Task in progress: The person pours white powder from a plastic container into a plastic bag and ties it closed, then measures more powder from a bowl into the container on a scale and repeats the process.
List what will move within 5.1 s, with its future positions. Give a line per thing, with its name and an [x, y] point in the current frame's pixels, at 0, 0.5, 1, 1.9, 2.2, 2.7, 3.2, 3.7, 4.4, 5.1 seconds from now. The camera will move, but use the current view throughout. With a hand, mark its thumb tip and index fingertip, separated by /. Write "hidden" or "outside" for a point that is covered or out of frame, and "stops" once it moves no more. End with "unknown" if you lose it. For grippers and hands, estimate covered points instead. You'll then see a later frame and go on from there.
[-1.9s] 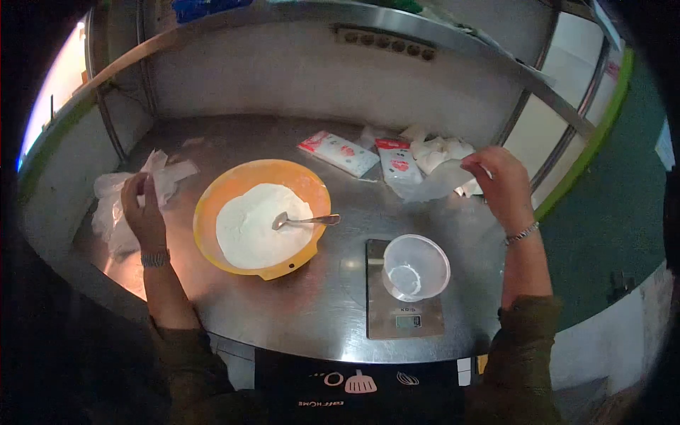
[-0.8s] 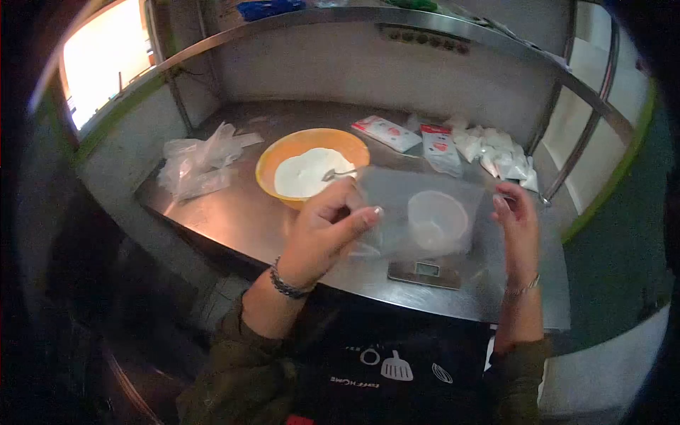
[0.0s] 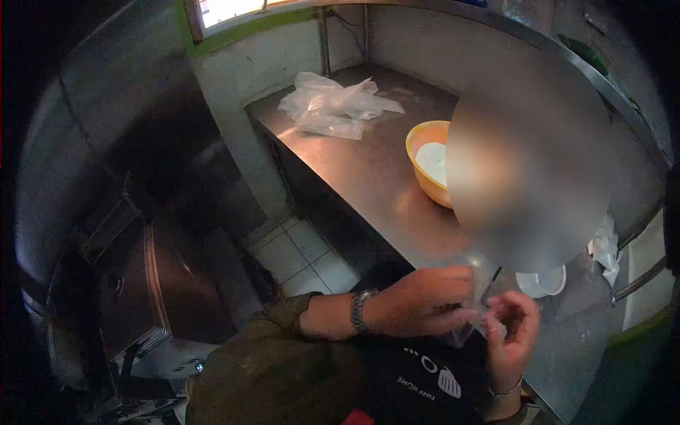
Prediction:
clear plastic bag: [470, 310] [480, 331] [497, 325] [447, 270] [453, 246] [498, 303] [416, 228] [346, 209] [372, 194] [383, 219]
metal spoon: [486, 183] [486, 183] [486, 183] [486, 183] [486, 183] [486, 183] [481, 179] [471, 175] [486, 184] [556, 230]
orange bowl of white powder: [431, 161] [431, 161] [431, 161] [431, 161] [431, 161] [431, 161] [431, 161] [431, 161] [458, 172] [475, 219]
left hand: [470, 317]/[457, 310] [478, 327]/[478, 318] [468, 346]/[483, 340] [387, 310]/[386, 294] [411, 295]/[421, 276] [470, 317]/[498, 322] [394, 187]/[377, 192] [318, 169]/[308, 178] [415, 148]/[409, 155] [434, 181]/[431, 189]
right hand: [484, 319]/[491, 309] [485, 339]/[492, 330] [524, 319]/[542, 321] [428, 318]/[436, 334] [455, 308]/[466, 306] [506, 321]/[515, 300] [512, 192]/[513, 185] [496, 169]/[497, 165] [510, 173]/[519, 180] [585, 231]/[587, 240]

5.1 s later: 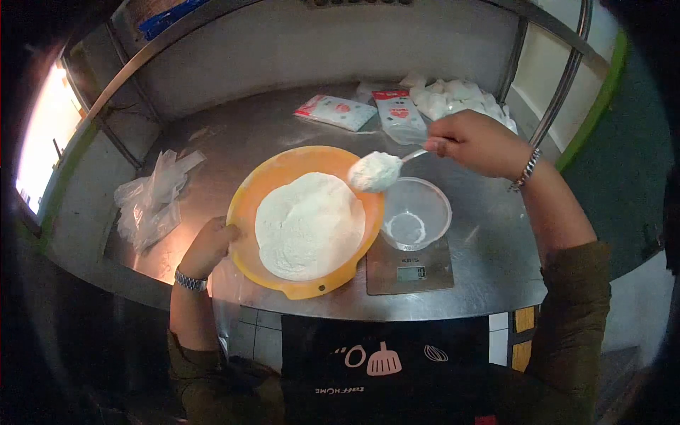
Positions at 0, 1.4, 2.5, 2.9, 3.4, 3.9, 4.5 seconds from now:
clear plastic bag: [225, 297] [202, 321] [210, 314] [214, 310] [217, 321] [195, 322] [206, 311]
metal spoon: [399, 160] [327, 227] [374, 167] [435, 175] [375, 162] [340, 208] [419, 174]
left hand: [237, 227]/[245, 231] [157, 321]/[146, 301] [166, 315]/[170, 317] [168, 307]/[173, 311] [166, 319]/[159, 296] [153, 325]/[150, 309] [158, 308]/[151, 294]
right hand: [428, 145]/[442, 147] [337, 209]/[341, 207] [395, 154]/[413, 154] [460, 172]/[468, 172] [420, 156]/[422, 149] [353, 193]/[361, 186] [443, 162]/[458, 163]

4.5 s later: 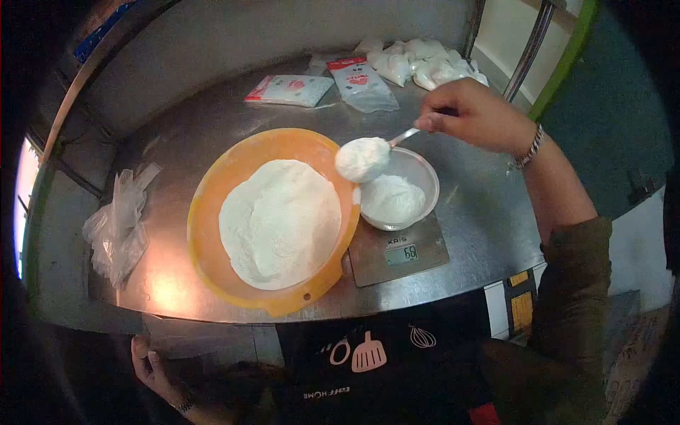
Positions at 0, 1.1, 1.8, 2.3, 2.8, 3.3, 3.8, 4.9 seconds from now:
clear plastic bag: [193, 336] [191, 344] [200, 340] [209, 339] [196, 343] [192, 351] hidden hidden
metal spoon: [390, 143] [281, 225] [362, 146] [409, 146] [305, 185] [291, 175] [428, 135] [431, 142]
left hand: [145, 347]/[136, 332] [145, 357]/[145, 347] [152, 354]/[153, 342] [156, 355]/[147, 332] [154, 361]/[152, 345] [152, 358]/[146, 343] [310, 363]/[308, 335] [305, 306]/[263, 270]
right hand: [419, 127]/[435, 126] [286, 207]/[301, 196] [388, 124]/[409, 117] [454, 142]/[458, 133] [336, 157]/[337, 154] [338, 164]/[329, 159] [471, 131]/[474, 132] [469, 144]/[468, 142]

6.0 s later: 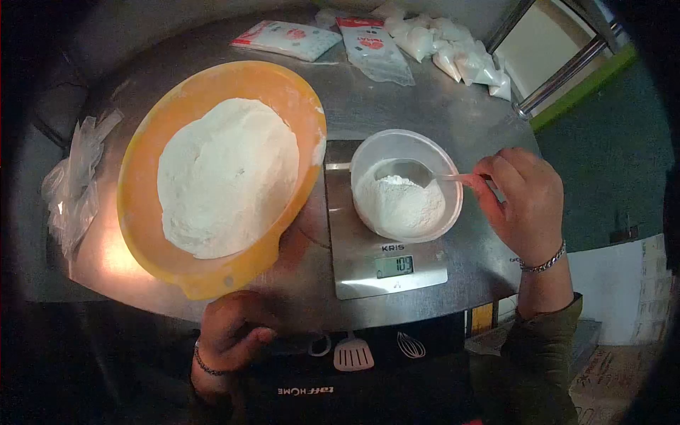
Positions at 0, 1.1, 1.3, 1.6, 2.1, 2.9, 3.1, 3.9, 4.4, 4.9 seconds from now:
clear plastic bag: hidden hidden hidden hidden [232, 362] [163, 359] [162, 356] [163, 333] stops
metal spoon: [433, 176] [289, 175] [386, 101] [447, 163] [451, 170] [379, 114] [268, 190] [271, 175] [302, 151] [435, 126]
left hand: [277, 331]/[271, 322] [271, 332]/[266, 320] [270, 333]/[267, 323] [272, 338]/[267, 329] [206, 376]/[206, 360] [126, 379]/[128, 367] [124, 375]/[126, 364] [111, 345]/[110, 333] [113, 350]/[107, 335] [118, 356]/[122, 353]
right hand: [471, 179]/[488, 171] [380, 177]/[363, 168] [474, 127]/[483, 113] [493, 170]/[511, 168] [492, 172]/[503, 176] [461, 111]/[481, 122] [367, 188]/[364, 174] [334, 142]/[334, 136] [363, 116]/[366, 113] [498, 134]/[498, 133]

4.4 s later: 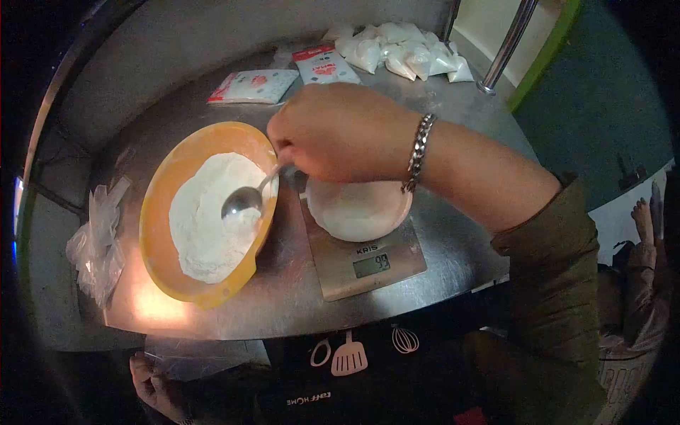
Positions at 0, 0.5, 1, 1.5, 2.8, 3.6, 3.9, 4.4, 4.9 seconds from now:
metal spoon: [259, 189] [360, 138] [391, 147] [391, 144] [265, 175] [395, 172] [394, 154] [370, 145] [248, 163]
left hand: [150, 372]/[144, 361] [153, 374]/[157, 374] [153, 374]/[158, 373] [156, 375]/[159, 375] [156, 378]/[162, 375] stops
right hand: [296, 150]/[302, 145] [416, 124]/[422, 122] [451, 137]/[453, 133] [447, 135]/[456, 131] [348, 178]/[348, 169] [431, 155]/[453, 153] [435, 137]/[460, 137] [417, 126]/[442, 127] [314, 148]/[309, 137]

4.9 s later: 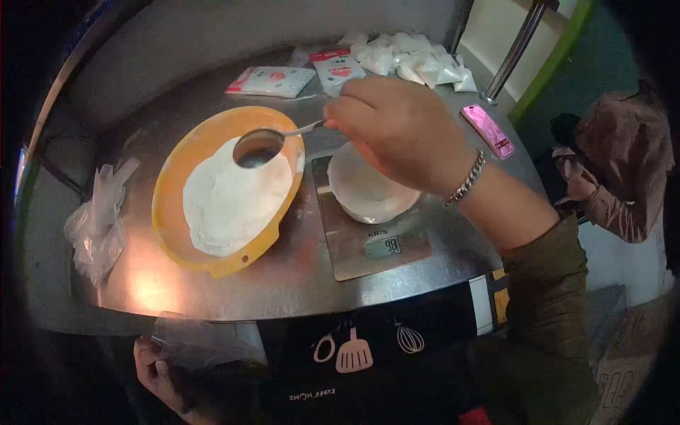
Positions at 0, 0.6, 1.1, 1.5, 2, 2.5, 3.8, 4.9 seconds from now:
metal spoon: [285, 135] [261, 174] [268, 134] [391, 131] [407, 141] [408, 139] [290, 119] [406, 162]
right hand: [347, 128]/[343, 118] [302, 140]/[302, 137] [319, 110]/[333, 109] [433, 124]/[445, 126] [448, 137]/[460, 135] [450, 135]/[457, 134] [369, 124]/[367, 110] [444, 155]/[457, 152]

